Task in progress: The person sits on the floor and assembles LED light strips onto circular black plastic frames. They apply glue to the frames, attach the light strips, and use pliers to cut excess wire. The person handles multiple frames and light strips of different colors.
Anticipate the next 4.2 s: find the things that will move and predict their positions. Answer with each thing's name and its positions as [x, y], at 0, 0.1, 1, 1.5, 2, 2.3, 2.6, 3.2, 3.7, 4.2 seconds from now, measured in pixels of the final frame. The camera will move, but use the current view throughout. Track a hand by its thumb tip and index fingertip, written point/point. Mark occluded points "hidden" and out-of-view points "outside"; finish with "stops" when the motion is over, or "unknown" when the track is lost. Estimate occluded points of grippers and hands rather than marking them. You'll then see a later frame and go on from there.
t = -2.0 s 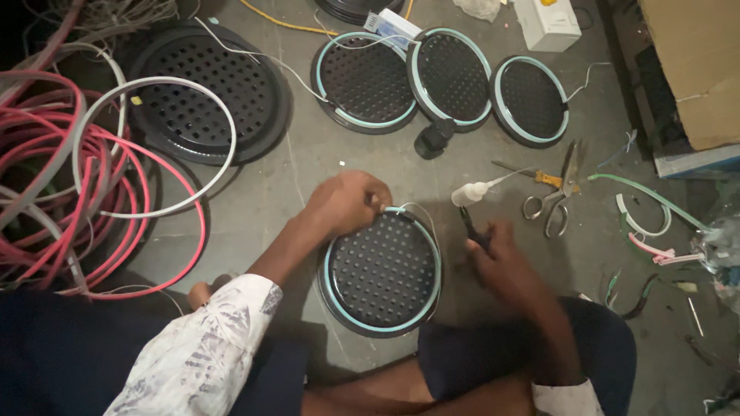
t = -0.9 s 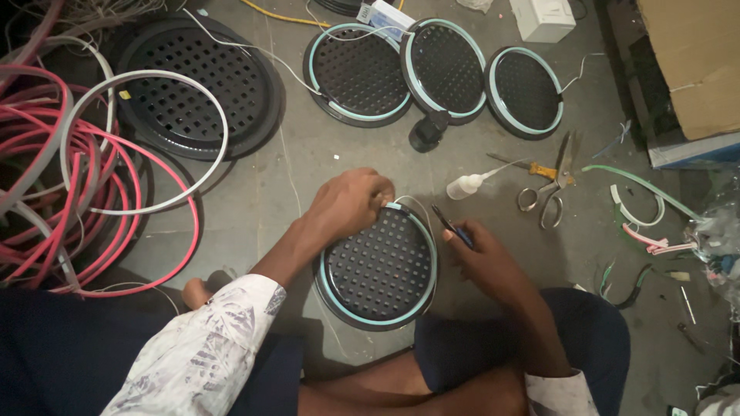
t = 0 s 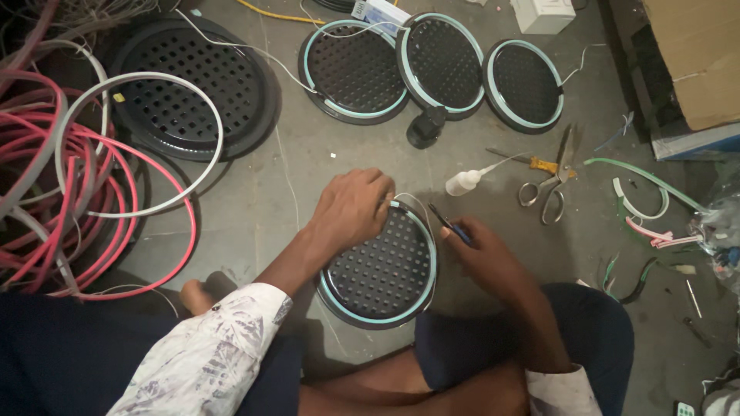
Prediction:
blue-handled cutting pliers: [454, 230] [455, 230] [407, 190] [395, 187] [392, 189] [393, 185] [391, 187] [386, 184] stops
left hand: [388, 198]/[387, 195] [388, 198]/[387, 194] [376, 174]/[370, 179] [377, 177]/[374, 185] [371, 178]/[371, 185] [369, 174]/[368, 180] [369, 173]/[369, 180] [366, 178]/[366, 181] stops
right hand: [443, 232]/[445, 236] [444, 232]/[445, 235] [418, 212]/[418, 197] [399, 207]/[402, 190] [395, 202]/[394, 186] [391, 196]/[395, 185] stops

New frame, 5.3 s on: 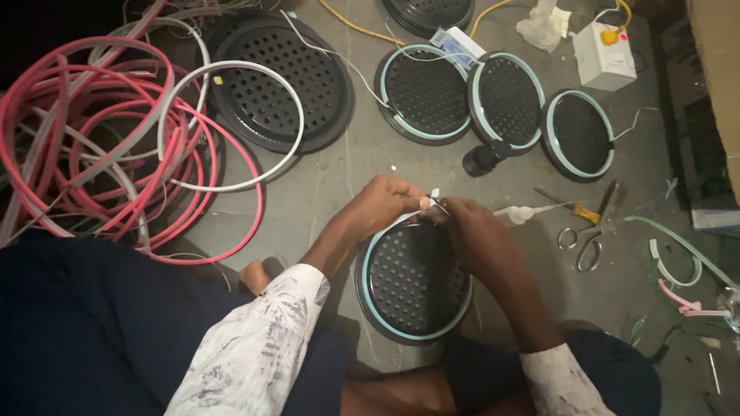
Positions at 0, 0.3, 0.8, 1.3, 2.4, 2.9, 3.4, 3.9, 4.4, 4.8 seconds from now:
blue-handled cutting pliers: [441, 207] [442, 206] [441, 206] [450, 198] hidden [591, 275] stops
left hand: [426, 202]/[425, 209] [426, 204]/[424, 209] [426, 204]/[425, 210] [426, 201]/[423, 208] [401, 223]/[420, 212] [404, 220]/[400, 208] [393, 217]/[393, 207] [398, 209]/[412, 204] stops
right hand: [446, 215]/[442, 204] [440, 218]/[451, 214] [442, 217]/[444, 208] [446, 210]/[460, 213] [474, 249]/[485, 246] [467, 256]/[482, 262] [472, 246]/[480, 250] [473, 245]/[477, 248] [460, 234]/[464, 220] [430, 213]/[433, 207]

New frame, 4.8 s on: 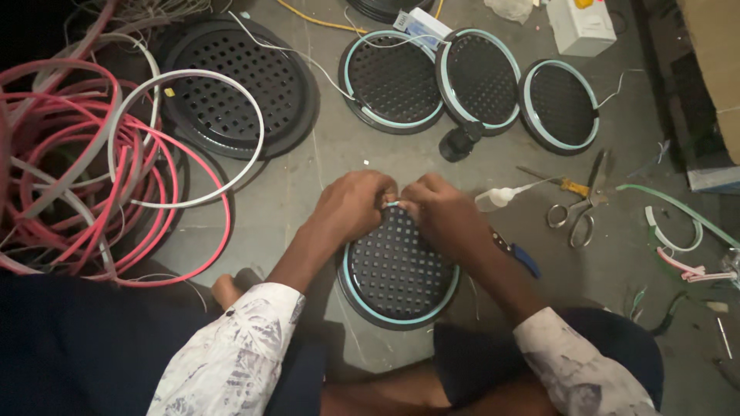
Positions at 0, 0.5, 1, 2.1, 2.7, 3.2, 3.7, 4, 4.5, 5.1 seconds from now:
small white glue bottle: [496, 199] [496, 199] [496, 199] [496, 199] [495, 201] [473, 207] [481, 210] stops
left hand: [376, 206]/[389, 197] [373, 206]/[390, 190] [375, 205]/[387, 191] [372, 215]/[388, 197] [365, 222]/[390, 198] [367, 218]/[387, 200] [367, 216]/[388, 198] [367, 216]/[387, 196] [366, 217]/[387, 197] [361, 219]/[386, 199]
right hand: [401, 206]/[405, 200] [414, 202]/[409, 199] [409, 205]/[406, 196] [455, 221]/[453, 216] [491, 207]/[491, 194] [479, 222]/[478, 195] [492, 231]/[487, 202] [491, 226]/[487, 204] stops

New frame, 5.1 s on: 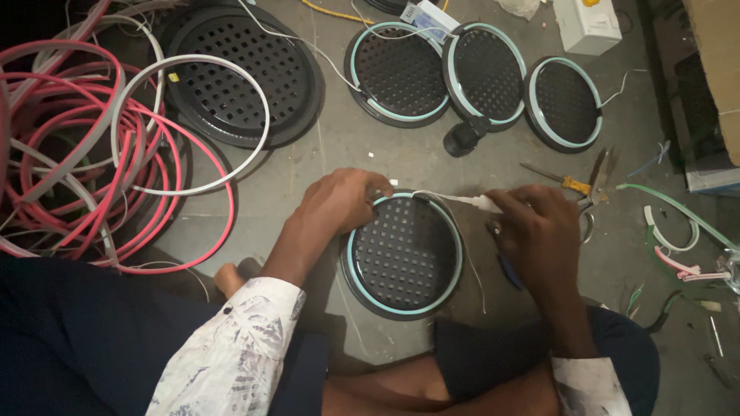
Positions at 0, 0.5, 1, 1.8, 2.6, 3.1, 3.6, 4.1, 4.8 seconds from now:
small white glue bottle: [486, 203] [487, 204] [485, 205] [469, 203] [484, 203] [517, 196] [505, 200] [506, 194] [506, 194]
left hand: [362, 210]/[388, 192] [360, 209]/[387, 190] [361, 208]/[389, 192] [361, 208]/[387, 191] [361, 206]/[386, 189] [384, 203]/[403, 192] [384, 203]/[403, 190] [382, 214]/[400, 190] [399, 215]/[388, 180]
right hand: [498, 220]/[493, 195] [497, 222]/[492, 197] [495, 221]/[491, 194] [484, 211]/[472, 190] [492, 220]/[489, 191] [515, 198]/[532, 183] [502, 205]/[516, 193] [472, 245]/[477, 247] [462, 256]/[472, 267]

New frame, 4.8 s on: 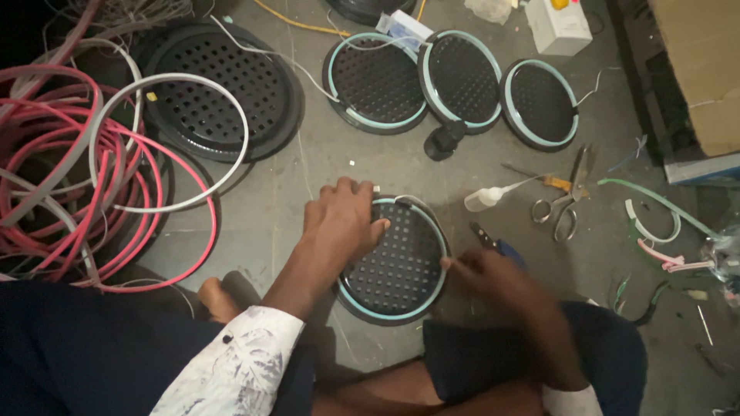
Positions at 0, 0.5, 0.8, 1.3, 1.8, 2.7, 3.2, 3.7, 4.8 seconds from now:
round black frame with blue light strip: [391, 260] [390, 265] [392, 261] [402, 275] [406, 268] [395, 255] [413, 265] [411, 250] [554, 76]
left hand: [383, 227]/[371, 194] [388, 224]/[367, 196] [391, 193]/[378, 197] [393, 225]/[389, 234] [406, 243]/[399, 239] [386, 221]/[387, 213] [293, 176]/[295, 172] [237, 151]/[244, 167] [213, 139]/[234, 158]
right hand: [447, 264]/[459, 274] [441, 270]/[456, 295] [448, 254]/[454, 282] [470, 243]/[458, 229] [444, 259]/[439, 230] [447, 254]/[434, 230] [481, 235]/[460, 224] [449, 249]/[463, 206] [605, 70]/[597, 60]

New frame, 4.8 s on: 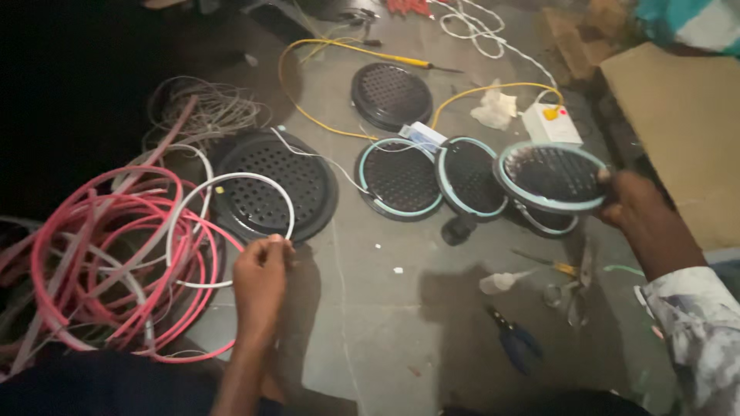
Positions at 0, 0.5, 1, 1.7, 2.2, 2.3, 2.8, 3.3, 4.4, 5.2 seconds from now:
round black frame with blue light strip: [552, 177] [528, 187] [536, 192] stops
large black perforated round frame: [273, 185] [273, 185] [280, 190] [279, 189] [285, 202] [299, 219] [385, 312] [380, 312] [380, 314] [385, 303]
looped white light strip: [231, 229] [231, 229] [211, 214] [193, 209] [218, 213] [214, 215] [254, 249] stops
left hand: [277, 236]/[290, 250] [288, 241]/[289, 244] [272, 227]/[219, 216] [258, 224]/[223, 218] [252, 219]/[233, 221] [248, 217]/[231, 225] [344, 279]/[319, 295] [363, 263]/[356, 253] [359, 270]/[333, 277] [365, 263]/[340, 260]
right hand: [595, 171]/[588, 163] [573, 197]/[566, 199] [563, 155]/[558, 151] [293, 173]/[331, 172] [291, 157]/[327, 170] [313, 178]/[352, 200] [421, 285]/[445, 293] [417, 312]/[444, 296] [412, 301]/[440, 306] [424, 285]/[448, 285]

